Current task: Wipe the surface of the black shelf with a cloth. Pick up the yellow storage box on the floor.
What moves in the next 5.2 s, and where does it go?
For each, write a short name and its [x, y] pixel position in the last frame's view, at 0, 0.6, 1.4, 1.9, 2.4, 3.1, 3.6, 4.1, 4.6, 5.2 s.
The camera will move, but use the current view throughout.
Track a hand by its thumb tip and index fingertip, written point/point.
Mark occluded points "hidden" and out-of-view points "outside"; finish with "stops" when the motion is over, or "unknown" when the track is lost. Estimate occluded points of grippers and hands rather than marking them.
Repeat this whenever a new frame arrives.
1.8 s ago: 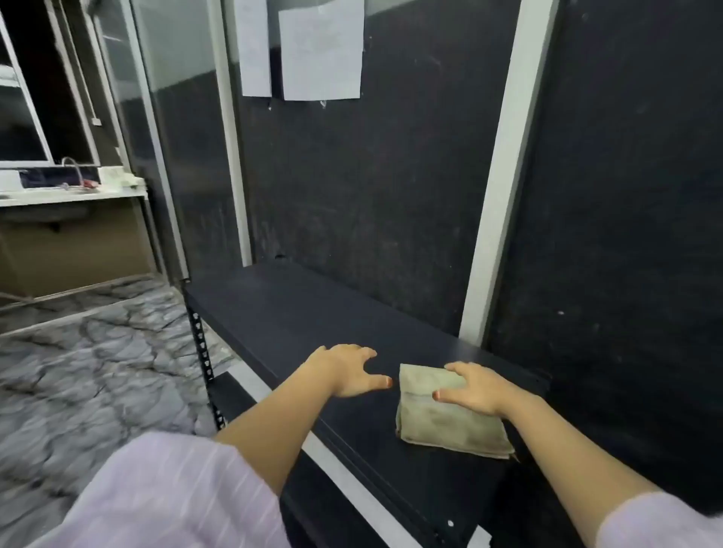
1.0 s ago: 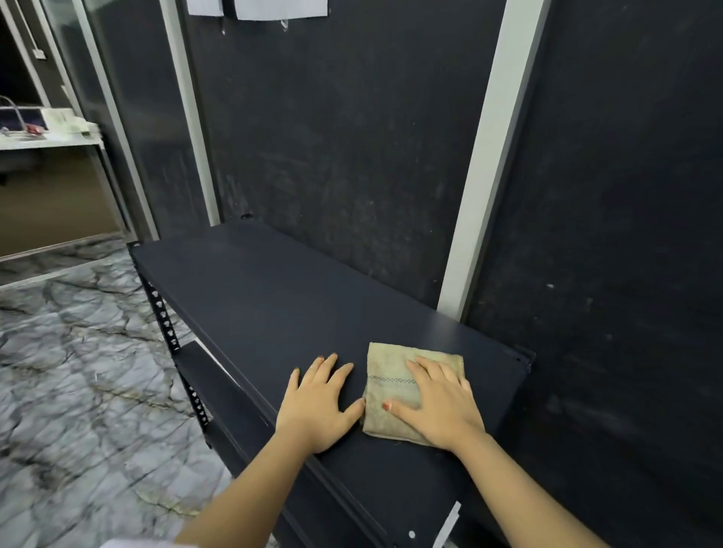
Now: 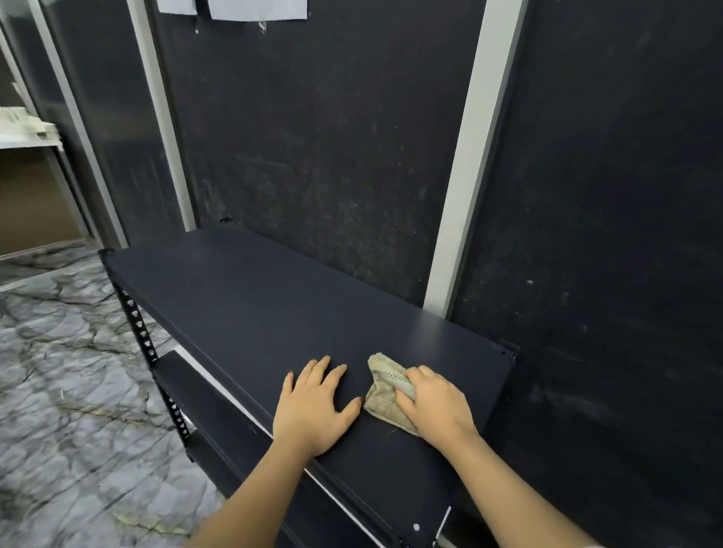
small grey-beige cleaning cloth: [390, 394] [426, 403] outside outside outside outside outside outside outside outside
left hand: [359, 393]/[343, 357] [361, 395]/[346, 359] [623, 538]/[598, 471] outside outside outside outside outside outside outside
right hand: [399, 380]/[402, 373] [437, 387]/[439, 384] outside outside outside outside outside outside outside outside

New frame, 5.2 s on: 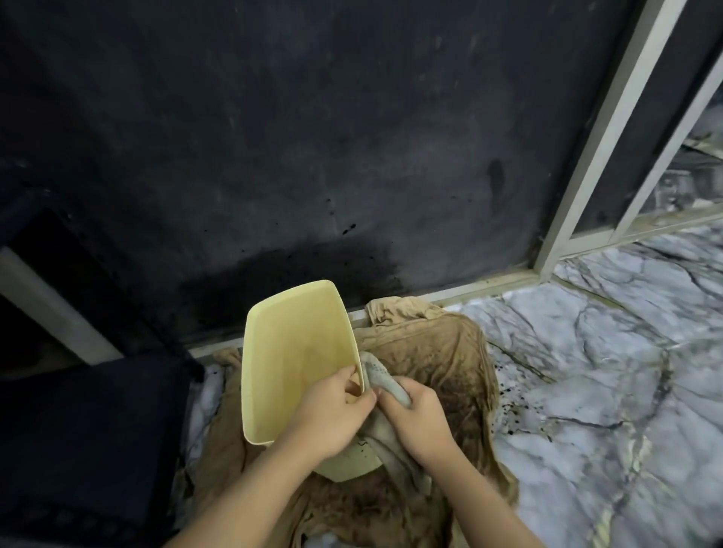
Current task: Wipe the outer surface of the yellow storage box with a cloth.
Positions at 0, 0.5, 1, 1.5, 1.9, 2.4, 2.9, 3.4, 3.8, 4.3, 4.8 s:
small grey-beige cleaning cloth: [382, 416] [334, 418] [309, 435] [333, 439] [375, 452] [304, 425] [337, 430] [372, 448] [323, 431] [310, 415] [373, 429]
yellow plastic storage box: [307, 379] [262, 393] [252, 413] [261, 418] [262, 420] [261, 412] [263, 413] [267, 413] [255, 409] [266, 419] [271, 422]
left hand: [378, 381]/[365, 356] [322, 379]/[323, 372] [285, 403]/[286, 377] [275, 406]/[286, 384] [277, 405]/[289, 385] [268, 405]/[280, 393] [266, 405]/[279, 394] [284, 401]/[295, 370] [277, 372]/[280, 358] [275, 398]/[286, 387] [269, 398]/[281, 389]
right hand: [375, 389]/[370, 397] [330, 408]/[330, 408] [313, 426]/[307, 432] [336, 421]/[332, 438] [381, 439]/[374, 451] [311, 416]/[303, 431] [341, 419]/[336, 435] [377, 437]/[370, 451] [332, 423]/[322, 454] [315, 409]/[314, 426] [379, 418]/[377, 437]

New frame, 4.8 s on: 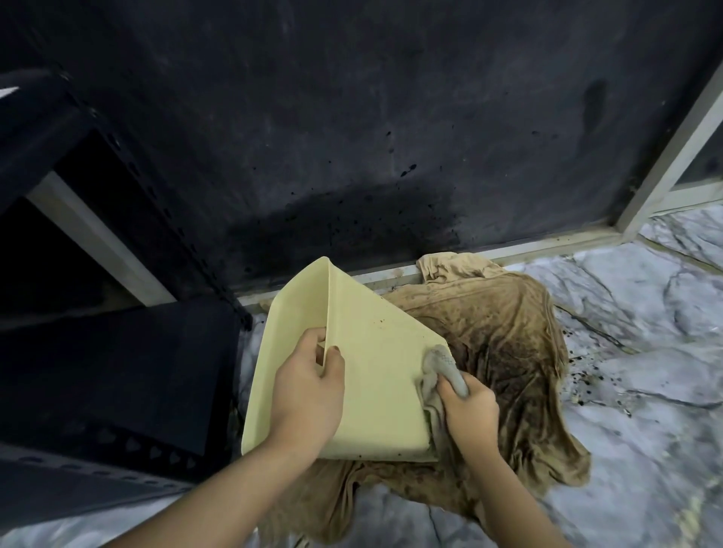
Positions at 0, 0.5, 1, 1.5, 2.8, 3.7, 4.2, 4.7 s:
small grey-beige cleaning cloth: [435, 386] [392, 383] [419, 370] [446, 407] [454, 394] [419, 360] [410, 377] [408, 346]
yellow plastic storage box: [345, 367] [348, 365] [345, 367] [351, 372] [353, 380] [349, 380] [345, 386] [339, 393]
left hand: [331, 345]/[343, 336] [336, 344]/[346, 336] [337, 342]/[347, 329] [340, 331]/[351, 309] [341, 328]/[353, 324] [338, 328]/[349, 322] [341, 307]/[354, 316] [335, 315]/[346, 321]
right hand: [441, 376]/[439, 395] [398, 380]/[390, 389] [425, 354]/[424, 375] [454, 399]/[450, 416] [463, 382]/[455, 390] [426, 344]/[420, 363] [415, 373]/[406, 368] [416, 331]/[409, 350]

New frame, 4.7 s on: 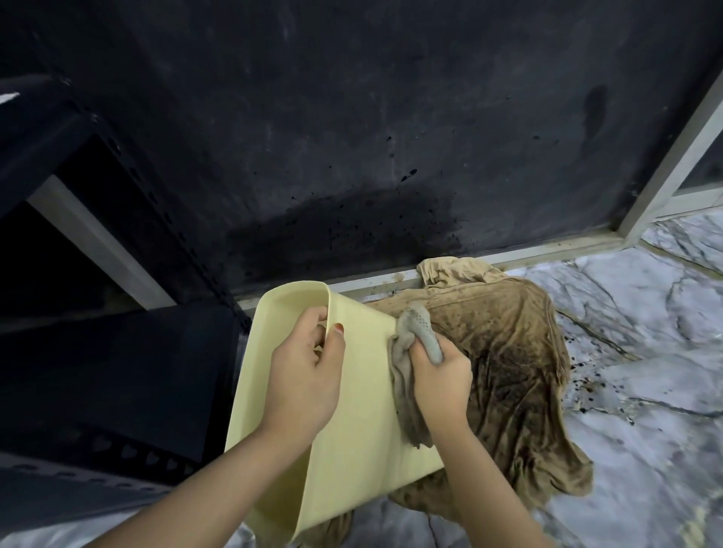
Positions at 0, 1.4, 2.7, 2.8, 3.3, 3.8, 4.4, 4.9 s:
small grey-beige cleaning cloth: [408, 353] [396, 334] [381, 341] [393, 350] [458, 376] [386, 345] [443, 377] [370, 337]
yellow plastic storage box: [337, 401] [335, 407] [341, 374] [340, 373] [337, 371] [343, 369] [338, 371] [341, 358]
left hand: [334, 322]/[344, 328] [346, 331]/[355, 329] [343, 316]/[356, 322] [340, 314]/[355, 321] [334, 316]/[349, 318] [349, 315]/[365, 311] [333, 319]/[348, 301] [339, 322]/[359, 322]
right hand: [416, 337]/[408, 356] [405, 317]/[400, 340] [394, 333]/[387, 344] [407, 336]/[401, 350] [465, 365]/[462, 379] [401, 334]/[394, 345] [447, 366]/[443, 383] [378, 332]/[373, 348]

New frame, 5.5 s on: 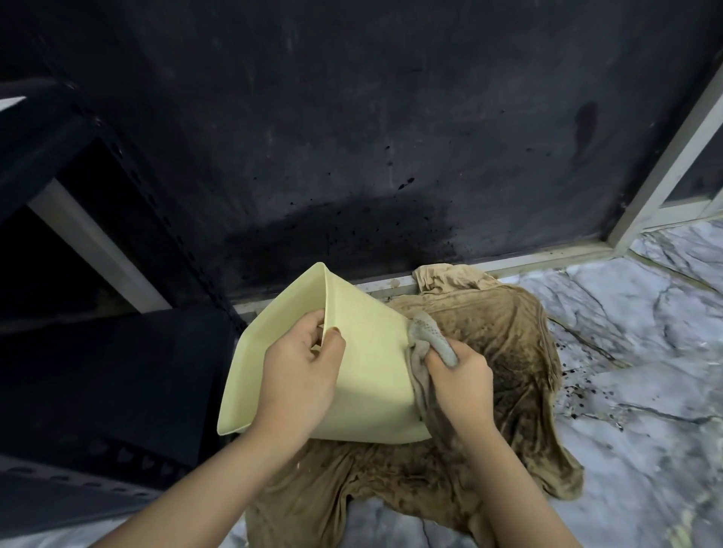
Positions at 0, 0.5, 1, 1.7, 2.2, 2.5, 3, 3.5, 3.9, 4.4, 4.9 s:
small grey-beige cleaning cloth: [424, 357] [436, 371] [375, 334] [445, 377] [374, 330] [422, 342] [466, 376] [378, 325] [443, 356] [459, 392] [423, 393]
yellow plastic storage box: [337, 362] [341, 361] [345, 358] [342, 371] [354, 366] [354, 360] [353, 361] [352, 362] [351, 362] [340, 379] [328, 365]
left hand: [333, 329]/[347, 333] [337, 325]/[358, 327] [347, 324]/[369, 319] [345, 316]/[352, 301] [349, 320]/[363, 310] [346, 322]/[361, 309] [336, 314]/[352, 307] [346, 316]/[365, 310] [345, 321]/[364, 306] [338, 301]/[339, 295] [337, 317]/[335, 300]
right hand: [427, 342]/[423, 358] [444, 361]/[438, 370] [384, 327]/[375, 324] [448, 372]/[445, 382] [385, 328]/[375, 322] [429, 327]/[423, 345] [475, 374]/[469, 376] [389, 317]/[380, 319] [449, 339]/[443, 351] [469, 384]/[458, 389] [434, 380]/[424, 385]

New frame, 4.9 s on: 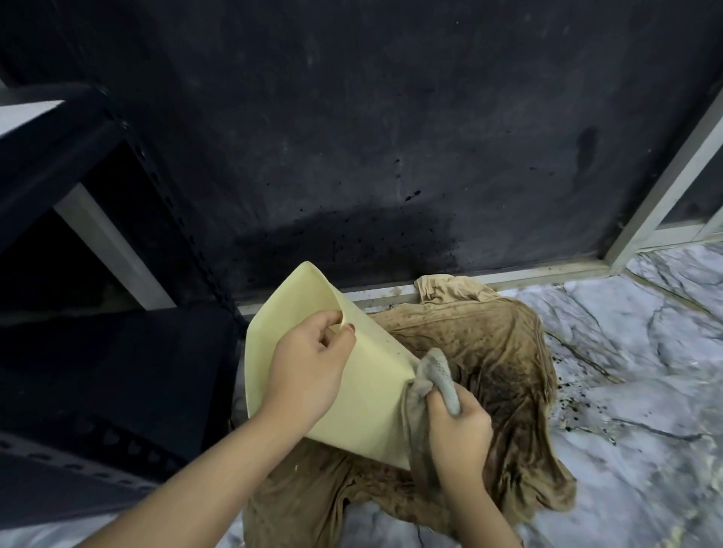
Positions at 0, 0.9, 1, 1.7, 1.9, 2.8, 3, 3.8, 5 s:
small grey-beige cleaning cloth: [425, 399] [435, 406] [441, 413] [385, 370] [404, 387] [386, 384] [393, 386] [437, 430] [429, 427]
yellow plastic storage box: [337, 367] [342, 374] [345, 374] [345, 369] [339, 372] [355, 361] [356, 361] [355, 372] [350, 375]
left hand: [348, 321]/[345, 305] [332, 323]/[343, 320] [335, 324]/[346, 321] [351, 332]/[355, 323] [342, 332]/[344, 317] [355, 353]/[364, 344] [354, 358]/[364, 350] [347, 363]/[355, 360] [321, 347]/[334, 328]
right hand: [436, 386]/[426, 391] [441, 394]/[431, 400] [448, 403]/[439, 411] [396, 359]/[390, 378] [411, 378]/[402, 396] [389, 381]/[392, 393] [398, 384]/[398, 398] [444, 422]/[436, 429] [432, 424]/[426, 426]

